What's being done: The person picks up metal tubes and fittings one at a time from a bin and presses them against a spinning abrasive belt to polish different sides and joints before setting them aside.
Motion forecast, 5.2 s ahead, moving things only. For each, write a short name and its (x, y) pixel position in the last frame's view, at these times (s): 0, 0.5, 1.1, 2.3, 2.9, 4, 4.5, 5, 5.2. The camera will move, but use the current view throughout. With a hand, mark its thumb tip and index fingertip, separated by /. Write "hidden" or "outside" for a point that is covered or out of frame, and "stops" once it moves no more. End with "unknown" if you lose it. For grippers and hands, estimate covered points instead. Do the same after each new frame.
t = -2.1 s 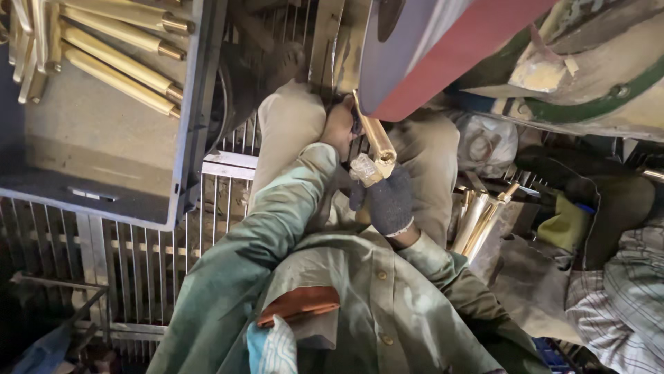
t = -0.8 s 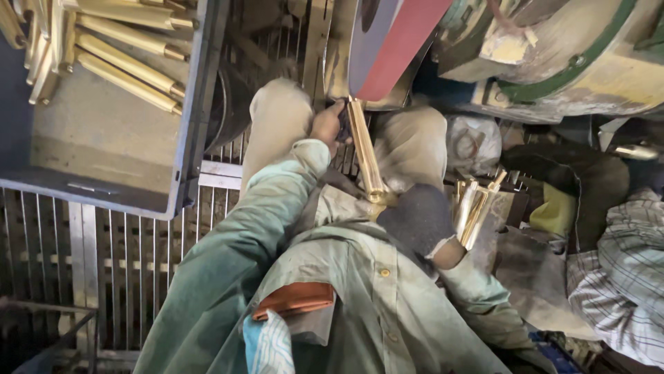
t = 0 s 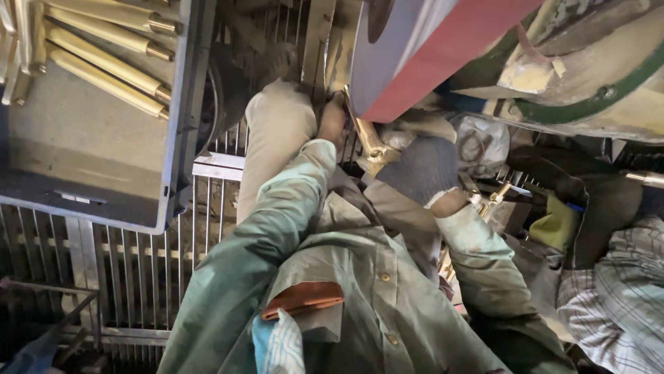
L-shaped brass handle: (368, 137) (368, 142) (367, 132) (370, 137) (369, 136) (393, 140) (375, 152) (371, 138) (370, 136)
left hand: (340, 94)/(353, 96) (337, 93)/(350, 98) (341, 90)/(352, 94) (342, 91)/(356, 94) (342, 94)/(355, 97) (348, 98)/(357, 100) (354, 100)/(370, 111) (349, 90)/(363, 95) (352, 101)/(366, 107)
right hand: (379, 160)/(400, 147) (378, 184)/(397, 171) (355, 158)/(381, 161) (356, 168)/(370, 182) (360, 168)/(367, 180) (418, 181)/(378, 186) (360, 200)/(325, 177) (355, 150)/(327, 139) (353, 141)/(327, 135)

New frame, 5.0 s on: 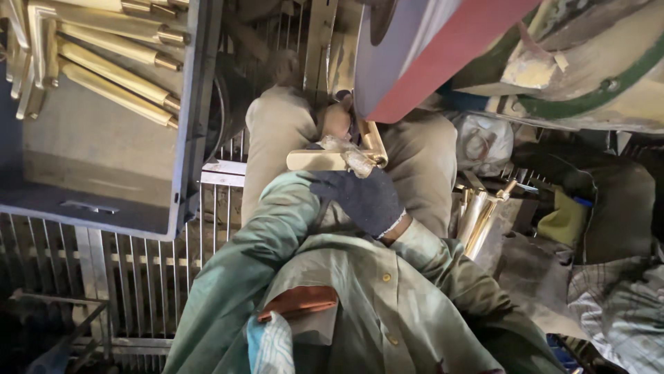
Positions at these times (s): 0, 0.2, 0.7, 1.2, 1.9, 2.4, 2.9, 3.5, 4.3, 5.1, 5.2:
L-shaped brass handle: (371, 141) (371, 139) (368, 146) (370, 146) (367, 157) (367, 148) (365, 154) (360, 143) (363, 146) (388, 157) (398, 162)
small dark cloth: (352, 123) (352, 124) (352, 129) (353, 127) (350, 129) (346, 125) (347, 129) (345, 129) (349, 130) (349, 135) (348, 139)
left hand: (349, 93)/(363, 98) (353, 104)/(366, 110) (348, 102)/(363, 107) (348, 101)/(362, 106) (345, 103)/(365, 110) (341, 104)/(353, 109) (342, 104)/(361, 109) (337, 95)/(354, 102) (339, 99)/(355, 107) (336, 107)/(353, 113) (331, 112)/(351, 119)
right hand: (355, 156)/(327, 145) (353, 147)/(327, 140) (344, 178)/(319, 166) (344, 180)/(326, 171) (345, 202)/(332, 193) (346, 170)/(330, 170) (344, 228)/(337, 213) (343, 170)/(328, 169) (348, 185)/(339, 186) (391, 238)/(390, 235) (413, 235)/(415, 224)

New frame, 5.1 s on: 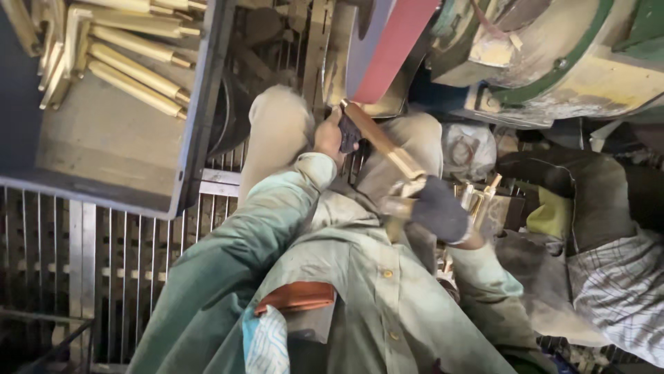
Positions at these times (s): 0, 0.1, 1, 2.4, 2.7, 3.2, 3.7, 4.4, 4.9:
L-shaped brass handle: (384, 143) (393, 147) (411, 132) (436, 146) (452, 152) (442, 176) (385, 166) (372, 137) (372, 140)
small dark cloth: (349, 132) (347, 133) (338, 123) (355, 150) (395, 197) (361, 135) (354, 134) (346, 119) (348, 126)
left hand: (336, 106)/(352, 112) (332, 107)/(350, 115) (337, 100)/(341, 105) (379, 145)/(374, 138) (425, 197)/(417, 183) (386, 149)/(378, 127) (371, 139)/(371, 131) (357, 122)/(355, 116) (357, 127)/(351, 119)
right hand: (387, 208)/(386, 207) (409, 210)/(410, 201) (460, 152)/(464, 136) (495, 159)/(485, 142) (458, 186)/(432, 165) (434, 207)/(423, 216) (403, 181)/(386, 198) (390, 138)/(378, 153) (391, 144)/(382, 162)

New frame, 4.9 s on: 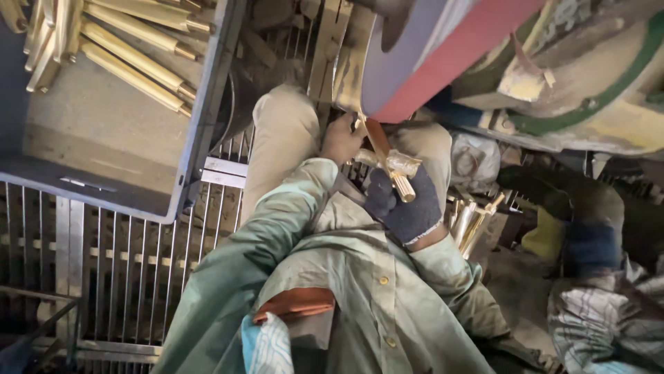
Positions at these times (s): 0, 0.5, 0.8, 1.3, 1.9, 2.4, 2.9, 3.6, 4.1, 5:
L-shaped brass handle: (381, 145) (384, 157) (383, 149) (382, 152) (383, 153) (378, 149) (374, 145) (370, 148) (383, 176) (380, 163)
small dark cloth: (354, 124) (349, 127) (350, 124) (350, 123) (351, 119) (347, 117) (345, 106) (345, 114) (339, 129) (350, 133)
left hand: (363, 126)/(358, 117) (365, 135)/(364, 119) (364, 130)/(363, 115) (363, 130)/(355, 122) (361, 129)/(353, 120) (355, 124)/(351, 110) (355, 118)/(346, 100) (353, 122)/(349, 111) (354, 134)/(353, 123) (349, 107)/(361, 112)
right hand: (403, 159)/(393, 178) (402, 194)/(401, 216) (408, 169)/(401, 192) (395, 176)/(394, 199) (394, 178)/(394, 202) (385, 179)/(379, 191) (377, 166)/(370, 177) (368, 190)/(360, 184) (394, 230)/(389, 231) (391, 202)/(382, 201)

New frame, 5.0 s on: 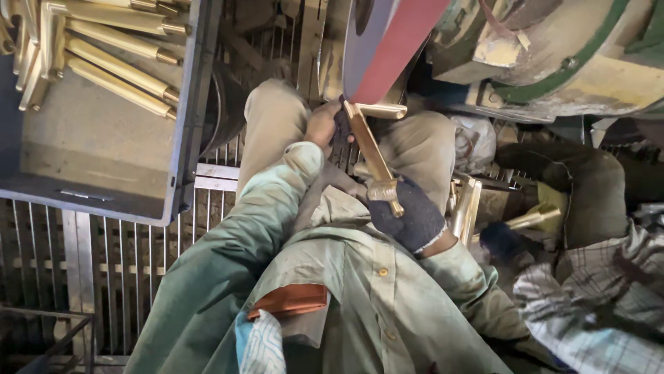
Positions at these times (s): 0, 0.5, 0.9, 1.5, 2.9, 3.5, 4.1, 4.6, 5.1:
L-shaped brass handle: (371, 154) (365, 137) (365, 146) (366, 143) (385, 172) (399, 161) (396, 123) (390, 122) (395, 142)
small dark cloth: (341, 127) (345, 127) (343, 126) (342, 128) (343, 135) (329, 133) (340, 124) (335, 134) (330, 143)
left hand: (338, 101)/(351, 105) (337, 104)/(350, 108) (337, 104)/(347, 104) (338, 103)/(347, 108) (337, 116)/(347, 111) (346, 149)/(339, 116) (353, 135)/(352, 110) (350, 134)/(355, 139) (347, 159)/(357, 141)
right hand: (383, 190)/(373, 190) (359, 179)/(363, 177) (372, 182)/(367, 193) (377, 177)/(370, 193) (401, 229)/(400, 212) (421, 194)/(430, 172) (421, 142)/(428, 124) (412, 135)/(423, 117) (411, 170)/(419, 158)

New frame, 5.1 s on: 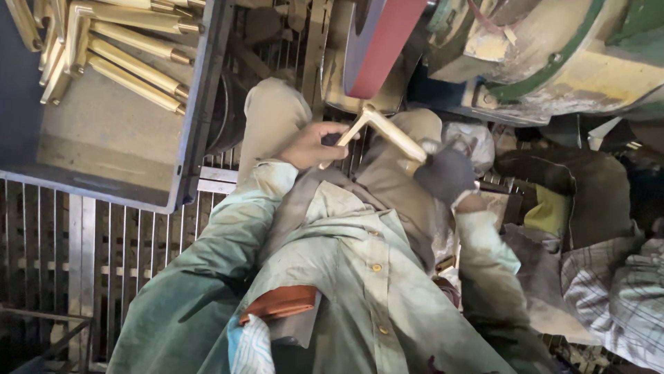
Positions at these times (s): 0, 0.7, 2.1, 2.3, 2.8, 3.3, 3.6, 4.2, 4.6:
L-shaped brass handle: (392, 133) (502, 200) (481, 204) (490, 207) (504, 219) stops
small dark cloth: (331, 139) (330, 141) (329, 141) (330, 142) (356, 154) (370, 158) (367, 159) (362, 153) (360, 164)
left hand: (348, 155)/(357, 137) (345, 151)/(347, 138) (341, 153)/(343, 141) (341, 154)/(344, 143) (363, 148)/(376, 133) (365, 149)/(372, 126) (359, 154)/(363, 140) (357, 139)/(356, 125) (364, 131)/(367, 124)
right hand: (411, 164)/(419, 153) (474, 216)/(480, 221) (472, 243)/(474, 249) (478, 245)/(491, 236) (431, 174)/(436, 165) (370, 167)/(373, 148) (382, 160)/(378, 150) (386, 156)/(384, 139) (373, 161)/(367, 146)

